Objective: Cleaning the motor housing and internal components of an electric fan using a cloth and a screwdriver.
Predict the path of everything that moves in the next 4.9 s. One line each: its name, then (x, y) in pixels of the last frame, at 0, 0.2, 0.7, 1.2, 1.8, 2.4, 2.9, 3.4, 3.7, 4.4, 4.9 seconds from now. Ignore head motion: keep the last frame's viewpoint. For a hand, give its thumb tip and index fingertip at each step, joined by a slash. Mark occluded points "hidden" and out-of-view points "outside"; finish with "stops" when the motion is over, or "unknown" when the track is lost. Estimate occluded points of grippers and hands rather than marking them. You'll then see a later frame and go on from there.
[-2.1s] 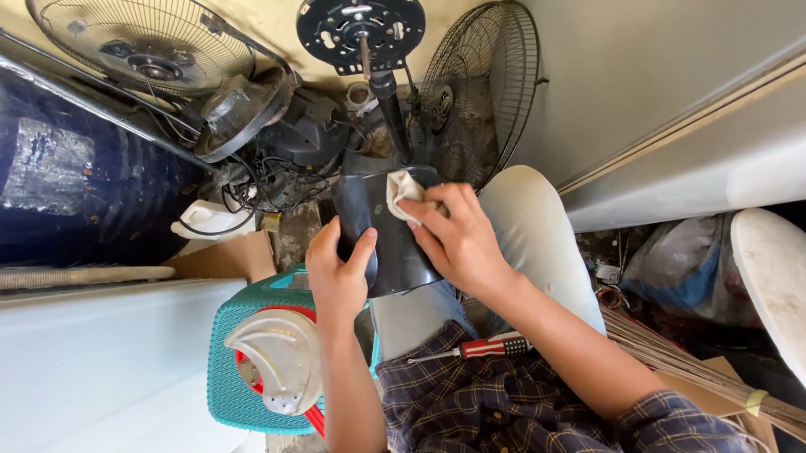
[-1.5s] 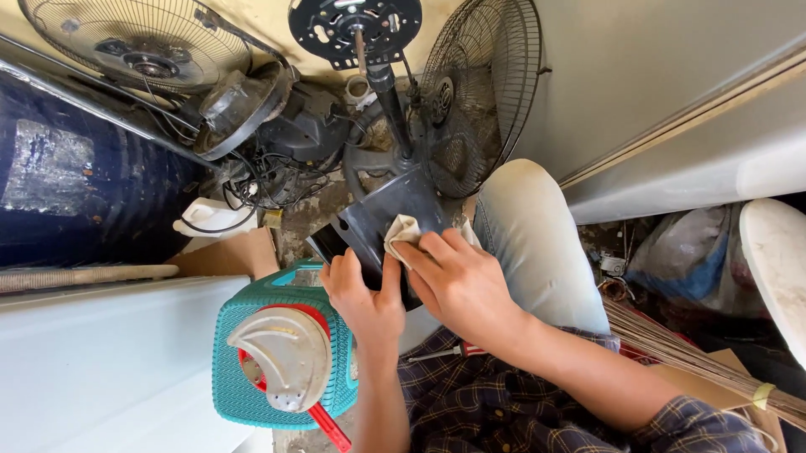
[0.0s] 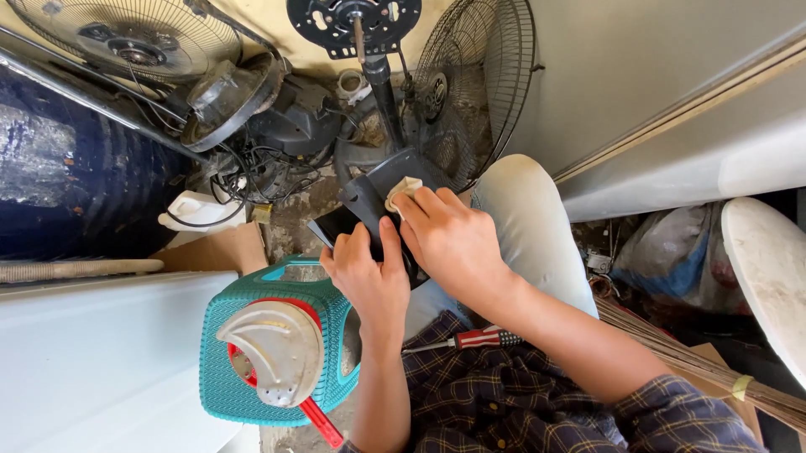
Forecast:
black plastic fan motor cover: (382, 208) (381, 209) (378, 209) (373, 209) (368, 213) (376, 214) (384, 238) (382, 216) (406, 184) (402, 189) (395, 191)
off-white cloth: (404, 194) (407, 199) (400, 194) (384, 197) (379, 210) (383, 226) (423, 193) (414, 189) (394, 190) (380, 222) (418, 214)
left hand: (382, 221)/(381, 260) (382, 226)/(382, 266) (379, 226)/(380, 265) (368, 229)/(373, 265) (362, 246)/(377, 274) (348, 250)/(365, 272) (352, 266)/(356, 262) (342, 210)/(353, 200) (364, 235)/(371, 214) (361, 250)/(353, 229) (360, 250)/(354, 226)
right hand: (408, 210)/(407, 207) (412, 219)/(408, 218) (403, 215)/(396, 209) (393, 216)/(383, 209) (384, 235)/(370, 222) (386, 256)/(371, 236) (414, 211)/(415, 182) (408, 214)/(396, 190) (395, 211)/(379, 198) (378, 241)/(370, 242) (415, 234)/(406, 228)

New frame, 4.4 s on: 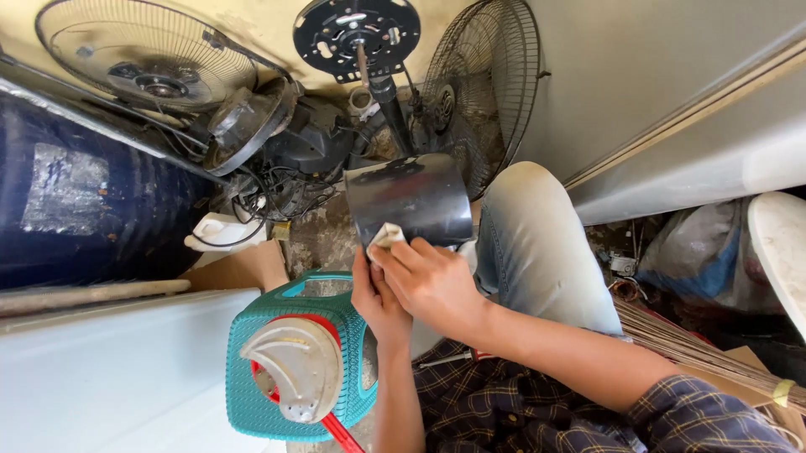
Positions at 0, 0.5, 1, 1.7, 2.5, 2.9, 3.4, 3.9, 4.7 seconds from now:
black plastic fan motor cover: (408, 204) (401, 206) (379, 209) (363, 219) (361, 236) (363, 229) (366, 227) (362, 228) (364, 220)
off-white cloth: (385, 239) (423, 229) (425, 190) (423, 193) (413, 187) (417, 197) (422, 191) (420, 189) (407, 240)
left hand: (371, 266)/(363, 245) (369, 265)/(362, 243) (379, 259)/(376, 252) (369, 267)/(377, 266) (382, 270)/(363, 242) (383, 258)/(362, 234) (390, 261)/(369, 232) (392, 260)/(374, 233) (389, 255)/(383, 234)
right hand: (384, 257)/(376, 258) (420, 248)/(411, 243) (420, 209)/(413, 205) (416, 214)/(409, 208) (406, 204)/(400, 194) (412, 218)/(405, 209) (419, 209)/(410, 201) (416, 203)/(409, 197) (397, 259)/(391, 251)

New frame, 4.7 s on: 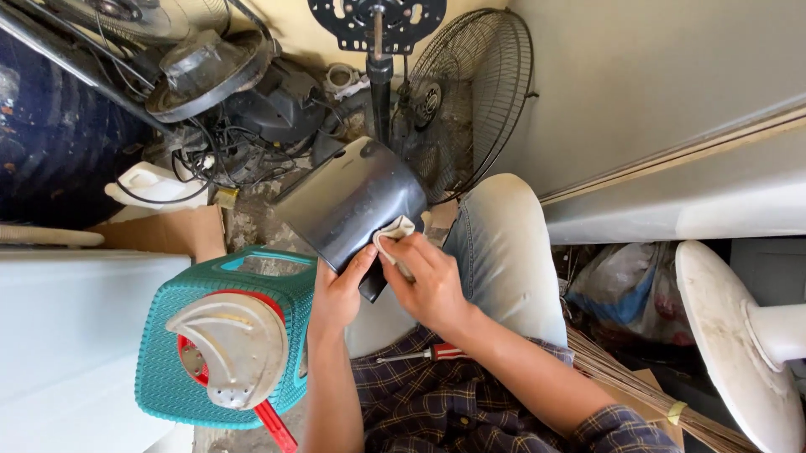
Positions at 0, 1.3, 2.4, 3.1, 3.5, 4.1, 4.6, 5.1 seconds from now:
black plastic fan motor cover: (350, 206) (349, 205) (365, 191) (367, 168) (355, 181) (365, 188) (371, 187) (361, 184)
off-white cloth: (394, 235) (409, 218) (421, 195) (376, 178) (371, 230) (375, 250) (391, 219) (407, 177)
left hand: (372, 248)/(367, 225) (387, 261)/(387, 248) (381, 245)/(386, 260) (380, 245)/(392, 221) (364, 252)/(375, 219) (333, 240)/(353, 213) (334, 208)/(353, 203) (372, 229)/(374, 225)
right hand: (381, 253)/(377, 243) (407, 236)/(399, 224) (409, 216)/(405, 199) (375, 202)/(360, 191) (373, 252)/(358, 245) (377, 273)/(370, 271) (387, 243)/(372, 233) (398, 202)/(385, 188)

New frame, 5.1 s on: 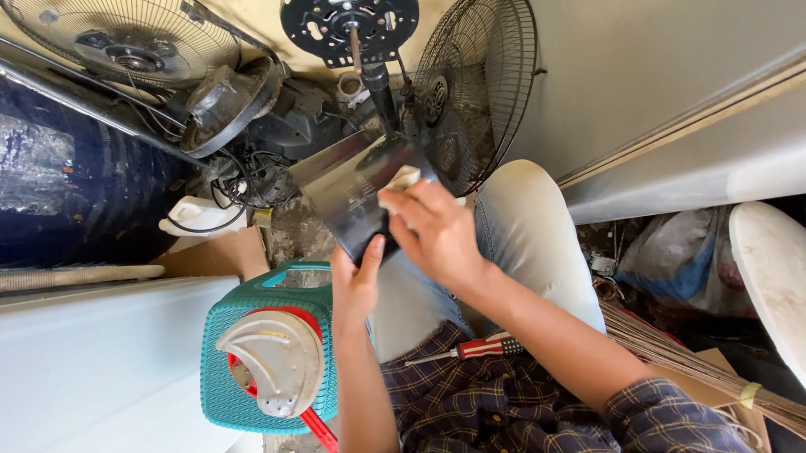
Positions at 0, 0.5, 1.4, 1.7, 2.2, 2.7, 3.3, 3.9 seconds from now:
black plastic fan motor cover: (361, 194) (374, 199) (385, 198) (385, 195) (396, 200) (396, 206) (367, 223) (356, 220)
off-white cloth: (402, 182) (384, 228) (374, 239) (371, 237) (359, 198) (400, 210) (447, 224) (416, 242)
left hand: (377, 237)/(380, 232) (374, 251)/(373, 228) (379, 284)/(377, 233) (384, 277)/(378, 228) (397, 282)/(386, 237) (372, 267)/(361, 223) (315, 260)/(308, 233) (334, 212)/(295, 184)
right hand: (396, 209)/(380, 197) (386, 250)/(373, 249) (380, 264)/(364, 264) (382, 259)/(365, 262) (365, 217)/(359, 237) (352, 221)/(358, 239) (446, 243)/(434, 236) (418, 261)/(404, 255)

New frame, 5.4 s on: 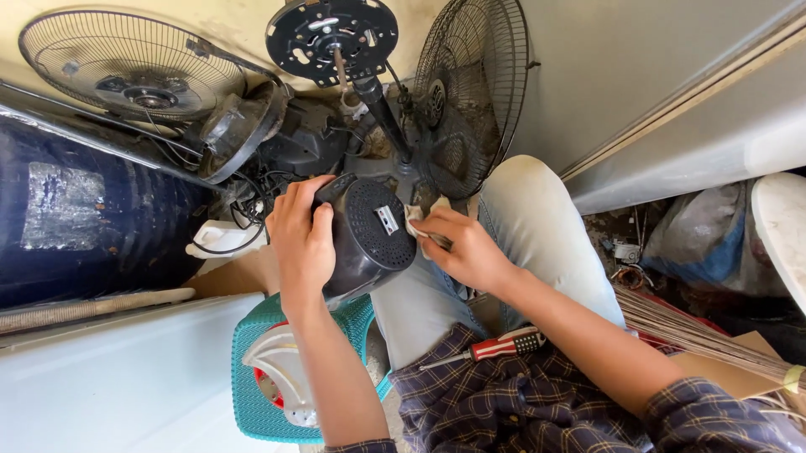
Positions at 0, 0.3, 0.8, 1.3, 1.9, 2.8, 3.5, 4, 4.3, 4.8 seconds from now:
black plastic fan motor cover: (356, 237) (361, 236) (355, 238) (361, 241) (368, 255) (367, 249) (338, 222) (340, 217) (339, 219) (353, 231)
off-white cloth: (421, 224) (443, 214) (381, 244) (416, 234) (405, 214) (419, 249) (405, 236) (396, 233) (391, 199) (408, 223)
left hand: (323, 207)/(336, 184) (330, 200)/(341, 179) (335, 197)/(341, 181) (340, 199)/(342, 183) (367, 213)/(324, 208) (340, 235)/(319, 207) (360, 267)/(307, 215) (377, 265)/(353, 216) (388, 269)/(365, 221) (321, 301)/(279, 268)
right hand: (427, 235)/(411, 225) (449, 210)/(436, 199) (412, 262)/(384, 261) (421, 262)/(406, 257) (421, 238)/(401, 227) (407, 279)/(395, 270) (395, 268)/(375, 249) (392, 269)/(377, 244) (388, 235)/(371, 208) (400, 249)/(387, 230)

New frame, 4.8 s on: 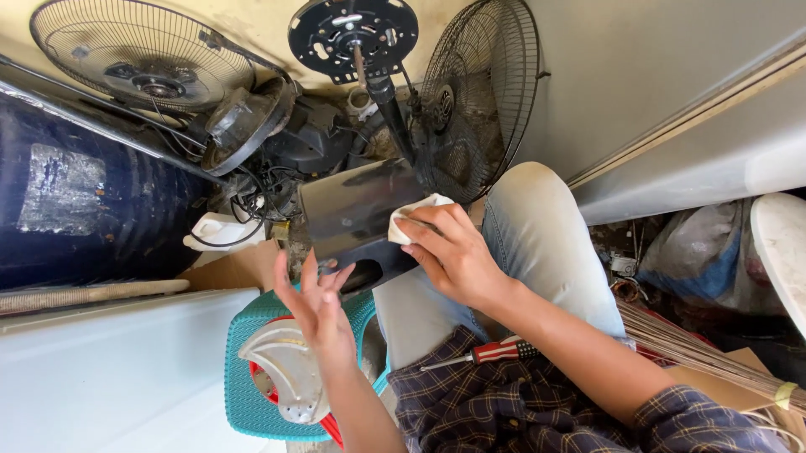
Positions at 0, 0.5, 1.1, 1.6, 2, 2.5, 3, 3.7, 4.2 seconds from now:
black plastic fan motor cover: (361, 223) (364, 212) (366, 206) (365, 209) (365, 209) (364, 213) (363, 212) (354, 210) (344, 210)
off-white cloth: (416, 218) (401, 232) (400, 225) (389, 228) (399, 233) (401, 230) (436, 230) (439, 237) (380, 232)
left hand: (325, 292)/(284, 257) (360, 258)/(349, 227) (376, 261)/(364, 232) (381, 265)/(367, 236) (381, 263)/(368, 236) (389, 268)/(377, 247) (378, 253)/(368, 242) (373, 251)/(362, 239) (347, 253)/(346, 244)
right hand: (406, 243)/(395, 224) (386, 252)/(366, 250) (382, 247)/(376, 241) (373, 232)/(382, 205) (369, 255)/(401, 168) (370, 260)/(406, 165) (418, 228)/(430, 192) (432, 206)/(442, 198) (368, 251)/(359, 230)

